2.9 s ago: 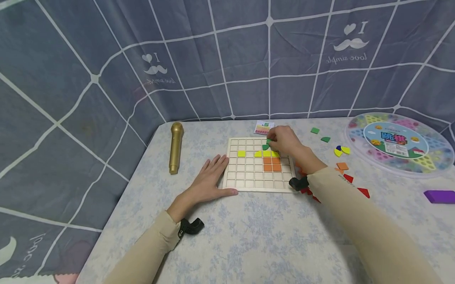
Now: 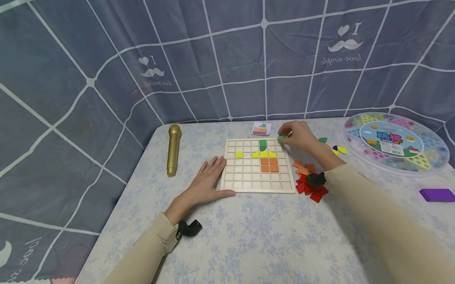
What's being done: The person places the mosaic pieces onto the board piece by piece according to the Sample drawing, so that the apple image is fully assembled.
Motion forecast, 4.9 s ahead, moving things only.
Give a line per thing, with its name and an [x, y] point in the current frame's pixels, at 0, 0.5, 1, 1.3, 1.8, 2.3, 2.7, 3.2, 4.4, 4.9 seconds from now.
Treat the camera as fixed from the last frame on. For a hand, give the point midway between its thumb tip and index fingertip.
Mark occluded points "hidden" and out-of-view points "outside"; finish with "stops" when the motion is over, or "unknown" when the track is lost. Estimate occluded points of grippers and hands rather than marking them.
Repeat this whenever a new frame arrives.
green square tile: [282, 138] [259, 146] [256, 149] stops
green quarter-circle tile: [323, 140] [323, 140] [323, 140] [323, 140] [323, 140] [323, 140] [316, 141] [304, 140] [255, 143] [255, 143]
right hand: [278, 138] [255, 146] [251, 150] [256, 144] [288, 133] [318, 136] [316, 141] [301, 140] [253, 143] [258, 141]

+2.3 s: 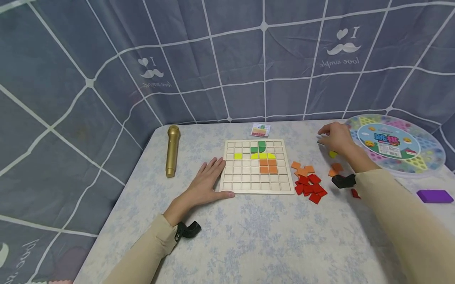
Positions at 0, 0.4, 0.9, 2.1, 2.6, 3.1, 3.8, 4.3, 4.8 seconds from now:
green quarter-circle tile: [321, 140] [315, 143] [303, 141] [254, 145] stops
right hand: [316, 137] [315, 143] [301, 141] [252, 144] [258, 143] [283, 135] [310, 138] [323, 143] [321, 145]

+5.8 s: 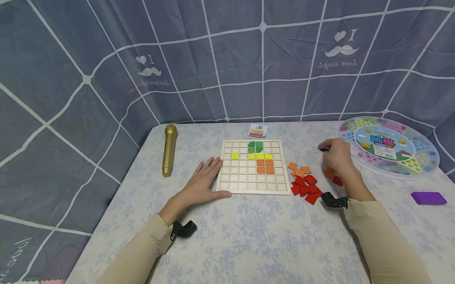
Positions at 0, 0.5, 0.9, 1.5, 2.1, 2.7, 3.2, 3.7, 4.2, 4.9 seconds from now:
small dark blue tile: [323, 149] [309, 152] [304, 153] [305, 154] [303, 154] [271, 146] [245, 149] stops
right hand: [321, 151] [310, 151] [302, 153] [302, 155] [300, 156] [268, 147] [243, 150] [239, 151] [242, 147] [281, 158]

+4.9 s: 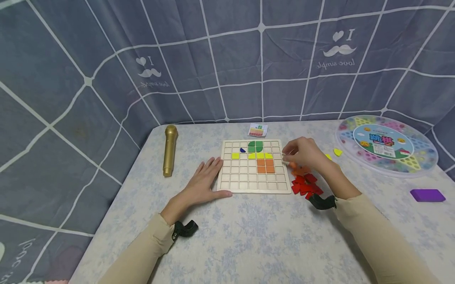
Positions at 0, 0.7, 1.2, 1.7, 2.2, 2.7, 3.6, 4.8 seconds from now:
orange square tile: [292, 165] [285, 161] [256, 162] [252, 164] stops
orange square tile: [299, 171] [299, 171] [299, 171] [299, 171] [299, 171] [299, 171] [300, 168] [255, 168]
right hand: [280, 157] [280, 162] [251, 163] [248, 165] [269, 161] [296, 168] [298, 170] [253, 166]

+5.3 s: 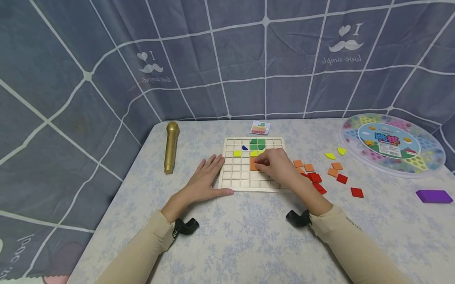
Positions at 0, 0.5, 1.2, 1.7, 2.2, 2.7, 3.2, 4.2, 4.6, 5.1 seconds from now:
orange square tile: [298, 163] [298, 163] [298, 163] [296, 161] [283, 157] [252, 159] [246, 160] stops
right hand: [252, 165] [254, 167] [291, 157] [295, 162] [282, 159] [251, 160] [245, 160] [314, 152] [324, 158] [321, 159]

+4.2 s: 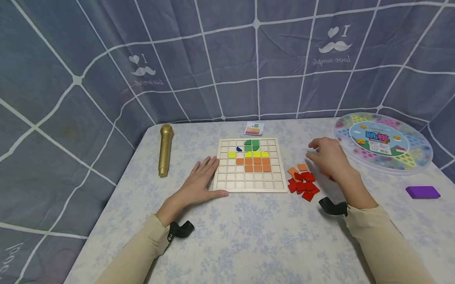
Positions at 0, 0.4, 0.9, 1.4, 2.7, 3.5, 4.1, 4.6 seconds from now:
yellow curved tile: [321, 155] [321, 155] [318, 156] [316, 154] [256, 152] [238, 156] stops
right hand: [307, 152] [316, 158] [314, 159] [313, 157] [254, 148] [235, 155] [252, 150] [289, 144]

